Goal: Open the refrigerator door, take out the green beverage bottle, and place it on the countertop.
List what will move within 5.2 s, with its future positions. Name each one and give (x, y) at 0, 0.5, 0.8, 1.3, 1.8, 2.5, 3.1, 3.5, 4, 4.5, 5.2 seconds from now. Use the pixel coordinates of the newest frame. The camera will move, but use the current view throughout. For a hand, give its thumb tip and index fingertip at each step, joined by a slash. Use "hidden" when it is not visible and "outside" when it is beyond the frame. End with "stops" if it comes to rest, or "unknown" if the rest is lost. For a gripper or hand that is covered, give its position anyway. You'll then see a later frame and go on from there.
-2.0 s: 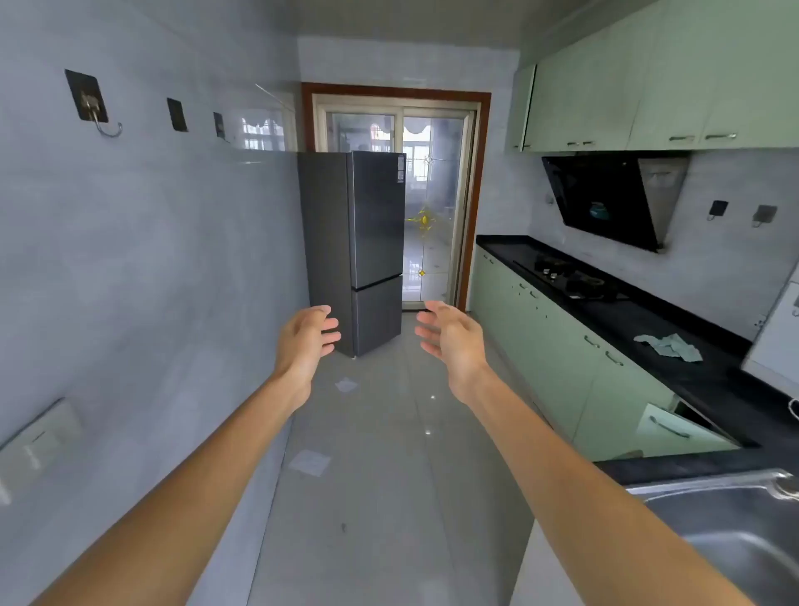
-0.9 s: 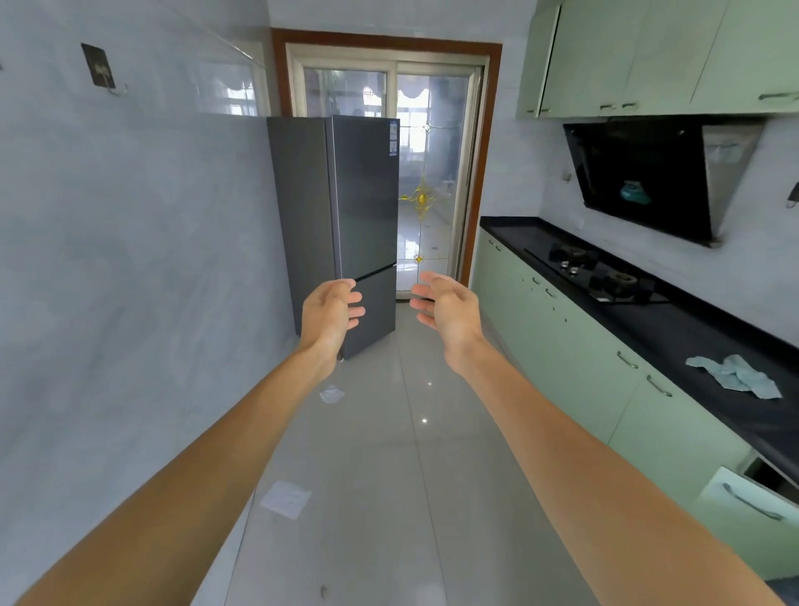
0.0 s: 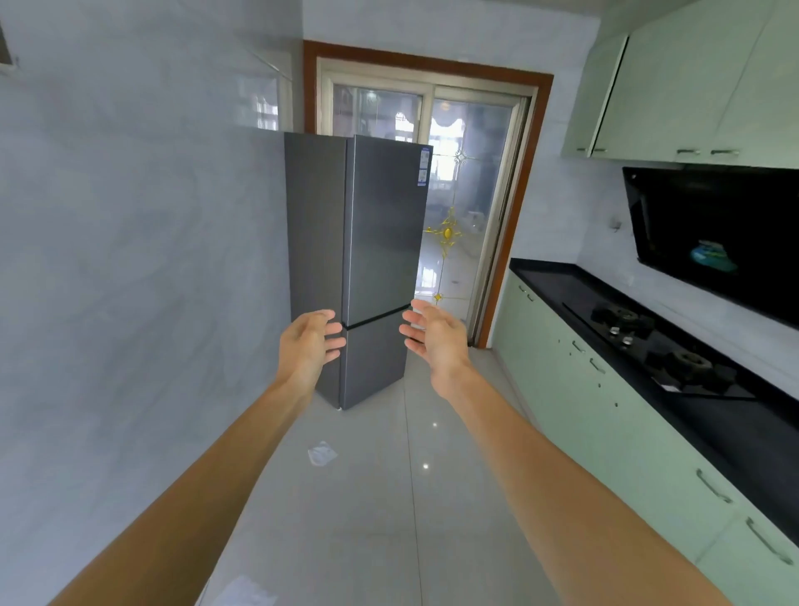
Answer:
left hand: (321, 317)/(334, 313) (319, 262)/(329, 260) (344, 245)/(352, 244) (349, 224)/(356, 222) (339, 210)/(345, 208) (358, 208)/(363, 206) (346, 202)/(350, 200) (339, 191)/(345, 197) (338, 186)/(349, 196) (345, 186)/(352, 194) (371, 190)/(374, 198)
right hand: (423, 310)/(411, 302) (394, 259)/(387, 254) (403, 244)/(398, 240) (397, 229)/(392, 226) (375, 207)/(370, 204) (385, 203)/(383, 203) (368, 197)/(366, 195) (366, 195)/(364, 195) (366, 196)/(362, 195) (369, 199)/(367, 198) (400, 203)/(397, 202)

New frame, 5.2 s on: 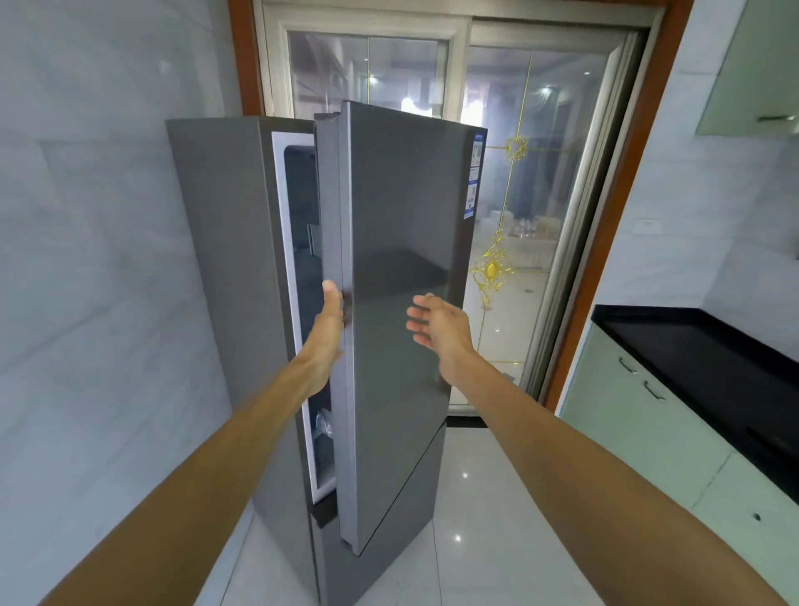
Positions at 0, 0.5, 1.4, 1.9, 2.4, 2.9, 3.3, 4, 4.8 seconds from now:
gray upper refrigerator door: (402, 312) (440, 331) (482, 252) stops
left hand: (330, 280)/(345, 288) (460, 287)/(465, 307) (473, 325)/(482, 323) (396, 287)/(413, 291) (373, 279)/(384, 282) (370, 270)/(376, 272) (348, 273)/(351, 273) (329, 261)/(326, 264) (351, 267)/(332, 264)
right hand: (423, 301)/(413, 299) (518, 317)/(504, 317) (538, 333)/(523, 333) (456, 294)/(450, 296) (418, 271)/(413, 273) (401, 258)/(395, 260) (379, 248)/(374, 252) (364, 258)/(361, 261) (364, 256)/(361, 260)

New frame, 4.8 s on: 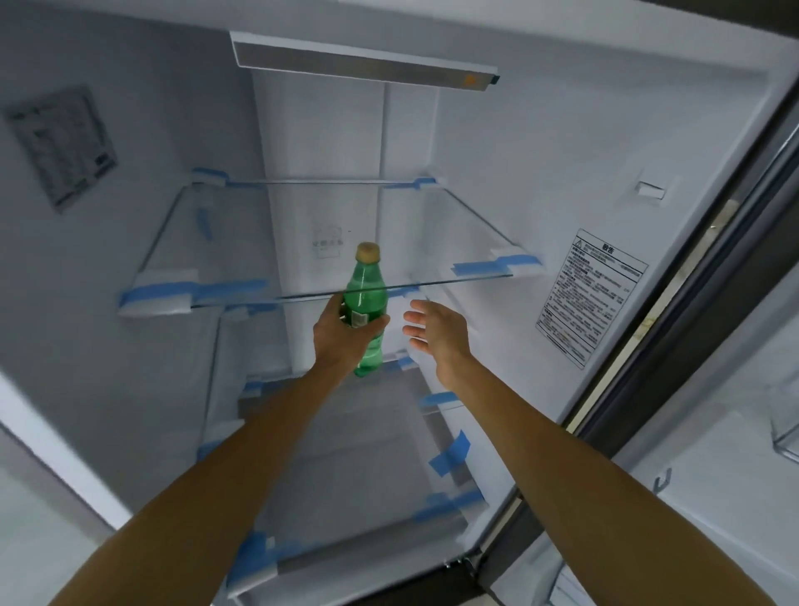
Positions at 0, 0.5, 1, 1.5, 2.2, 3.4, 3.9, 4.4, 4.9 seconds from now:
green beverage bottle with yellow cap: (366, 309) (334, 381) outside hidden hidden hidden hidden hidden hidden
left hand: (386, 317)/(358, 298) (361, 388)/(322, 369) outside unknown
right hand: (419, 303)/(411, 307) (374, 336)/(366, 338) (145, 521)/(125, 533) unknown

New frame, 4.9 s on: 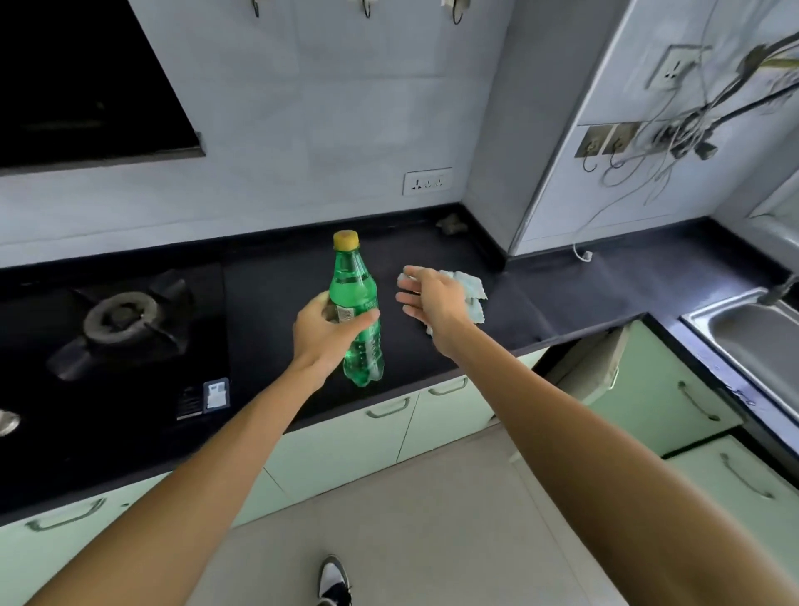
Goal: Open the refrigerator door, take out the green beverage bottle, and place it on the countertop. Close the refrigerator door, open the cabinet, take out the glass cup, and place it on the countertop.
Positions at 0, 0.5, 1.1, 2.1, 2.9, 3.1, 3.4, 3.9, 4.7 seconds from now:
green beverage bottle with yellow cap: (356, 309) (351, 253) (355, 230) (340, 245) (343, 241) (343, 241) (343, 241) hidden hidden
left hand: (376, 312)/(358, 300) (368, 261)/(353, 255) (370, 244)/(356, 232) (357, 258)/(336, 244) (262, 249)/(244, 253) (157, 276)/(163, 280) outside unknown
right hand: (414, 274)/(404, 270) (406, 236)/(398, 233) (398, 234)/(391, 232) (384, 242)/(378, 242) (311, 240)/(300, 242) (238, 238)/(224, 243) (8, 305)/outside unknown

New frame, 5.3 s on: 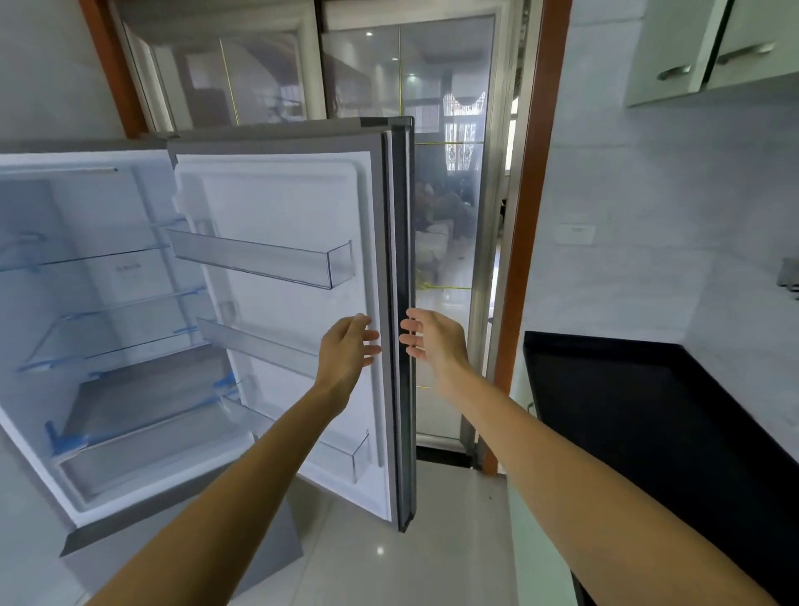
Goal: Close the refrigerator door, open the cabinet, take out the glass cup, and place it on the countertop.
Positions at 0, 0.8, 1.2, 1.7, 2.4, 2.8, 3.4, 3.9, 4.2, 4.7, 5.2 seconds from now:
gray upper refrigerator door: (300, 306) (304, 311) (300, 325) (293, 342) (181, 385) (151, 367) (97, 344) (84, 325) (79, 309) (98, 292) (81, 288)
left hand: (360, 316)/(370, 319) (357, 286)/(365, 290) (313, 299)/(319, 301) (223, 328)/(236, 329) (31, 383)/(69, 377) outside/(2, 369) outside outside outside outside outside
right hand: (413, 311)/(407, 313) (417, 266)/(407, 273) (402, 272)/(394, 277) (351, 293)/(347, 292) (183, 327)/(168, 332) (88, 315)/(76, 322) (26, 301)/(16, 315) outside outside (6, 272)/(14, 283) (31, 282)/(37, 277)

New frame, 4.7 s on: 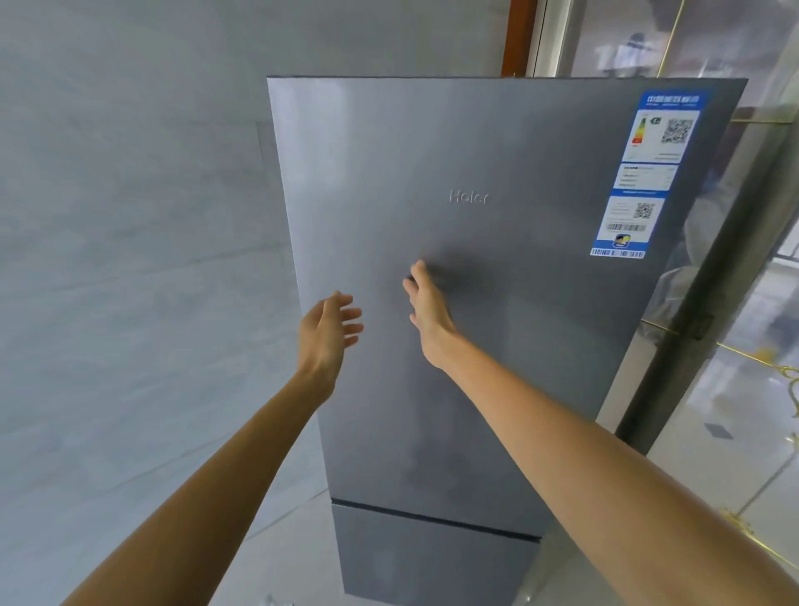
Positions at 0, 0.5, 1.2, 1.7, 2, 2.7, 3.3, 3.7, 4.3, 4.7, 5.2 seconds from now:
gray upper refrigerator door: (472, 300) (467, 295) (513, 288) hidden hidden hidden hidden hidden hidden hidden hidden
left hand: (334, 294)/(353, 299) (377, 292)/(394, 298) (755, 373)/(781, 384) unknown
right hand: (416, 263)/(409, 270) (432, 281)/(433, 270) outside unknown

